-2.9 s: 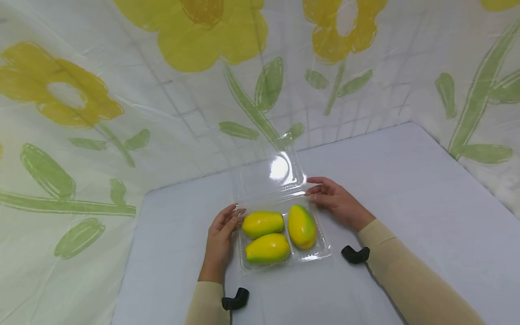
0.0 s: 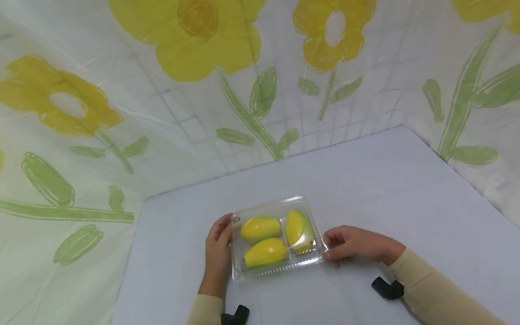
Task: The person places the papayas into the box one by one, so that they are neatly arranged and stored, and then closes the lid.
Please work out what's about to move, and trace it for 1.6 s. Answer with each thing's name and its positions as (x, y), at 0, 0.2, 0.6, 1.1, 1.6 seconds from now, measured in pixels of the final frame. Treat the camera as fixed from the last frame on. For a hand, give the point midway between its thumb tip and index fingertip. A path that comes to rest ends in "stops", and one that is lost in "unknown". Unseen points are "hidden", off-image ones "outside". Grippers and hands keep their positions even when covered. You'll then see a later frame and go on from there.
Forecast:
left hand: (229, 220) (227, 226) (241, 274) (245, 281) (245, 280)

